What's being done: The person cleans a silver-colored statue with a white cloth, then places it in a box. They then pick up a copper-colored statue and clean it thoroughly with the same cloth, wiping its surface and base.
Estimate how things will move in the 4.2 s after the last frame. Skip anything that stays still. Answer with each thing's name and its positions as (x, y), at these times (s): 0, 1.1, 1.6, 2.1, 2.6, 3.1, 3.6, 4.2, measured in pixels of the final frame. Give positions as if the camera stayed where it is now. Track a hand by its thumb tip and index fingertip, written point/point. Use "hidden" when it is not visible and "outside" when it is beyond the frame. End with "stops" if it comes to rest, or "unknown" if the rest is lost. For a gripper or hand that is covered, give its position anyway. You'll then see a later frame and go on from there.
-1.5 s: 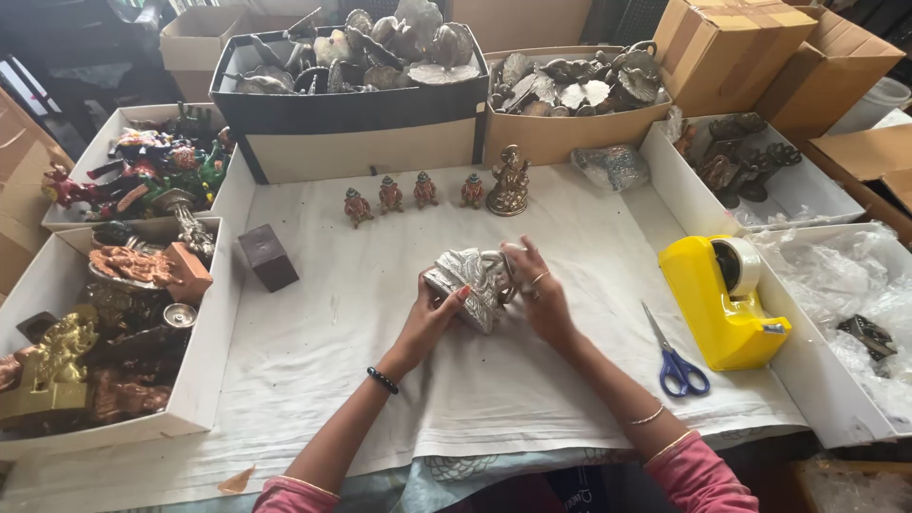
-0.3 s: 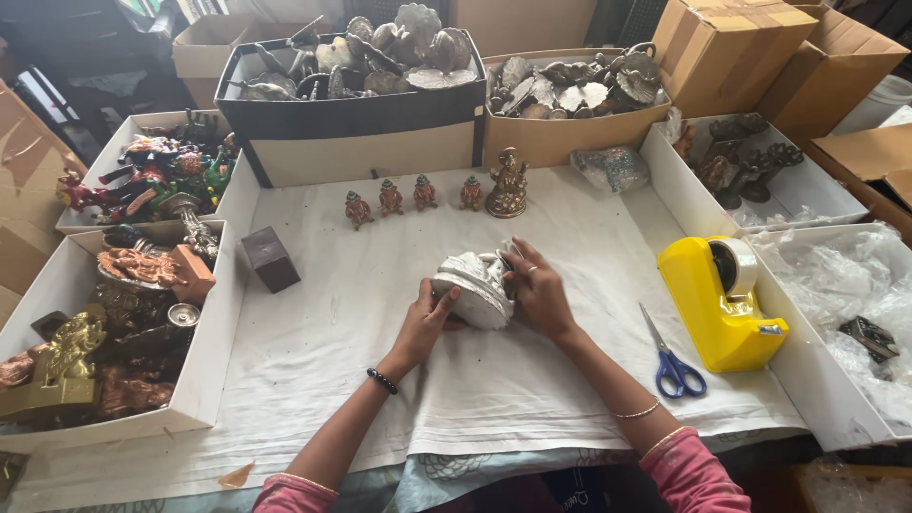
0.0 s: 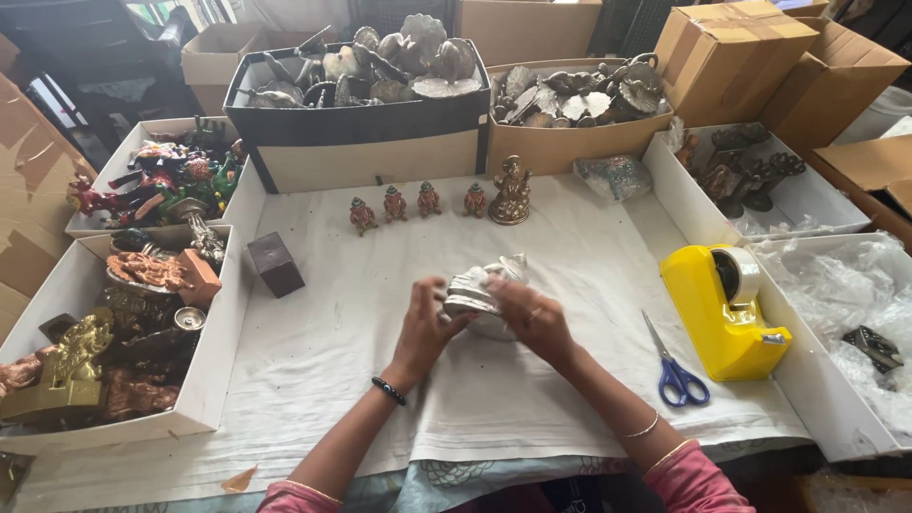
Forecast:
silver Ganesha statue: (482, 292) (484, 286) (489, 275) stops
small white cloth: (496, 322) (509, 308) (507, 310) (504, 312) (501, 314) (519, 302) (517, 304) hidden
left hand: (473, 317)/(444, 282) (473, 338)/(459, 276) (470, 338)/(462, 284) (464, 336)/(461, 288) (468, 334)/(462, 274) (472, 332)/(472, 278) (468, 332)/(469, 279) (463, 331)/(465, 276)
right hand: (500, 300)/(494, 282) (515, 285)/(500, 260) (480, 321)/(459, 295) (478, 317)/(460, 293) (499, 297)/(488, 272) (524, 276)/(531, 247) (519, 276)/(512, 253) (505, 286)/(505, 256)

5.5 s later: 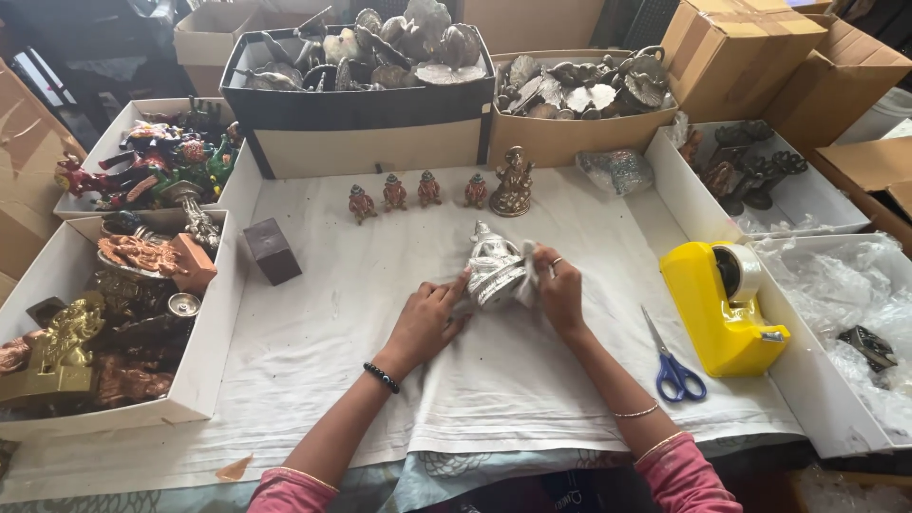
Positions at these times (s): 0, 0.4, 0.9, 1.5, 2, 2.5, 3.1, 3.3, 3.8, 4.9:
silver Ganesha statue: (496, 265) (493, 262) (491, 271) (448, 281) (490, 312) (460, 277) (463, 275) (484, 218) (595, 170) (595, 188)
small white cloth: (527, 278) (526, 280) (525, 282) (505, 315) (495, 316) (487, 317) (504, 327) (496, 329) (501, 323) (514, 314)
left hand: (465, 320)/(465, 267) (458, 322)/(458, 268) (477, 325)/(455, 272) (434, 314)/(477, 287) (481, 362)/(493, 303) (430, 273)/(455, 267) (459, 287)/(453, 253) (479, 229)/(474, 198) (591, 174)/(573, 151) (586, 188)/(570, 165)
right hand: (538, 254)/(531, 253) (472, 305)/(461, 287) (504, 304)/(516, 257) (474, 329)/(468, 309) (523, 285)/(523, 240) (483, 299)/(495, 253) (502, 311)/(493, 261) (501, 310)/(508, 271) (504, 309)/(496, 297) (513, 305)/(507, 296)

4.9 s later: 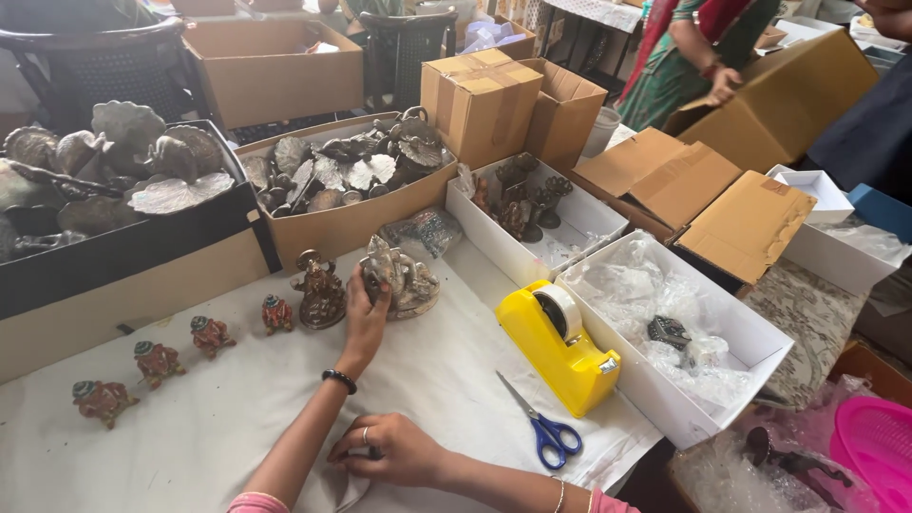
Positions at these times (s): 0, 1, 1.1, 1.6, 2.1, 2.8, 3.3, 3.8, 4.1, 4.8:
silver Ganesha statue: (399, 279) outside outside outside outside outside (9, 411) outside outside outside
small white cloth: (351, 482) (314, 476) (319, 489) (316, 501) (319, 504) outside (330, 496) (327, 507) (320, 512) outside
left hand: (389, 284)/(366, 261) outside outside outside outside outside outside outside outside outside
right hand: (346, 470)/(334, 461) (318, 461)/(306, 455) (323, 472)/(311, 466) (319, 482)/(306, 477) (324, 487)/(308, 483) (328, 500)/(310, 497) (337, 482)/(320, 479) (329, 490)/(312, 488) (327, 492)/(311, 492) (328, 497)/(310, 493)

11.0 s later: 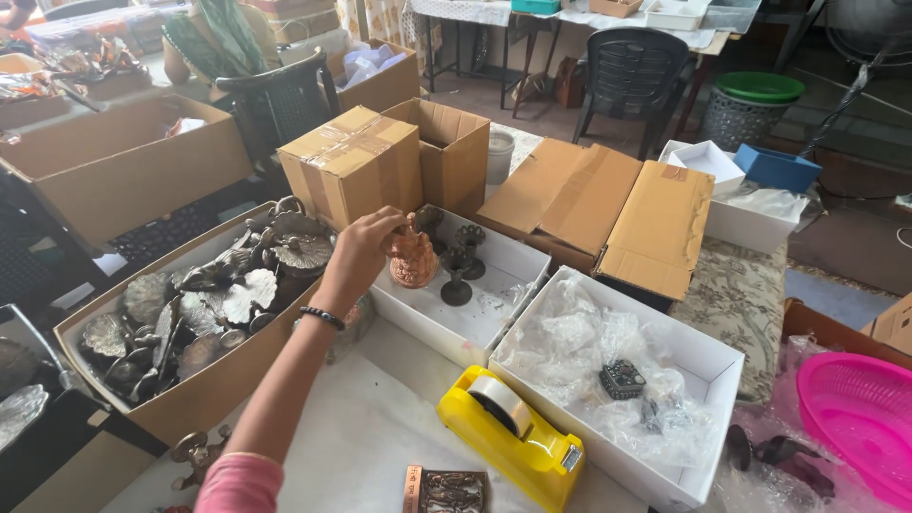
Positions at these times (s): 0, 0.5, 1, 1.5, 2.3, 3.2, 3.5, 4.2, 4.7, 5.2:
copper statue with round base: (412, 255) (440, 423) outside outside outside outside outside outside outside outside
left hand: (394, 237)/(407, 219) (399, 398)/(439, 383) outside outside outside outside outside outside outside outside

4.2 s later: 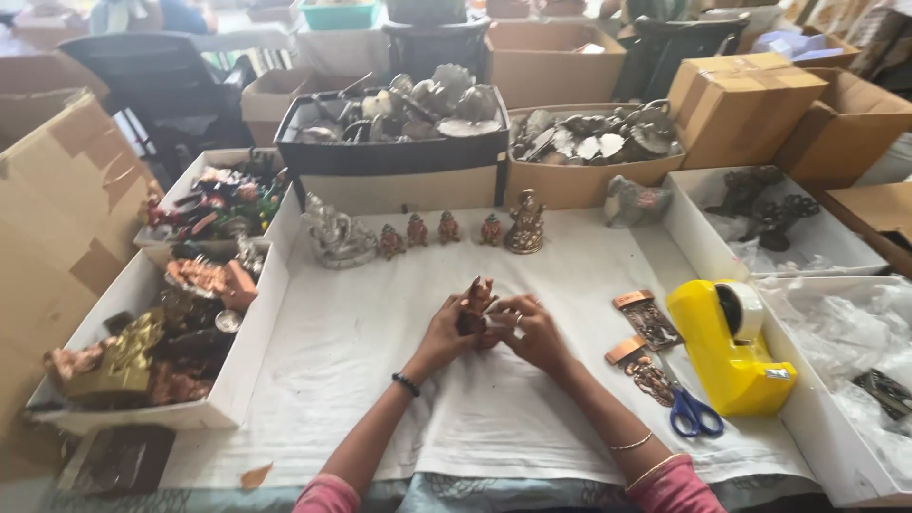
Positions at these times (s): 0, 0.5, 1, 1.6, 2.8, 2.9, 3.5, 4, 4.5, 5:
small white cloth: (504, 322) (500, 304) (496, 332) hidden (488, 346) (503, 341) (505, 336) (504, 327) (500, 316) (519, 318)
copper statue with round base: (479, 312) (481, 312) (481, 305) (479, 308) (483, 311) (484, 310) (480, 316) (476, 326) (471, 320) (496, 329)
left hand: (488, 336)/(478, 287) (478, 332)/(474, 291) (473, 330)/(479, 286) (476, 315)/(477, 288) (474, 343)/(479, 289) (475, 344)/(477, 288) (488, 347)/(471, 287) (481, 355)/(475, 296) (483, 346)/(473, 299) (482, 345)/(492, 297)
right hand: (492, 328)/(490, 315) (495, 323)/(496, 311) (483, 340)/(483, 327) (483, 343)/(485, 330) (484, 359)/(478, 350) (498, 348)/(491, 339) (501, 342)/(502, 330) (511, 332)/(496, 321) (501, 333)/(494, 322) (519, 330)/(506, 317)

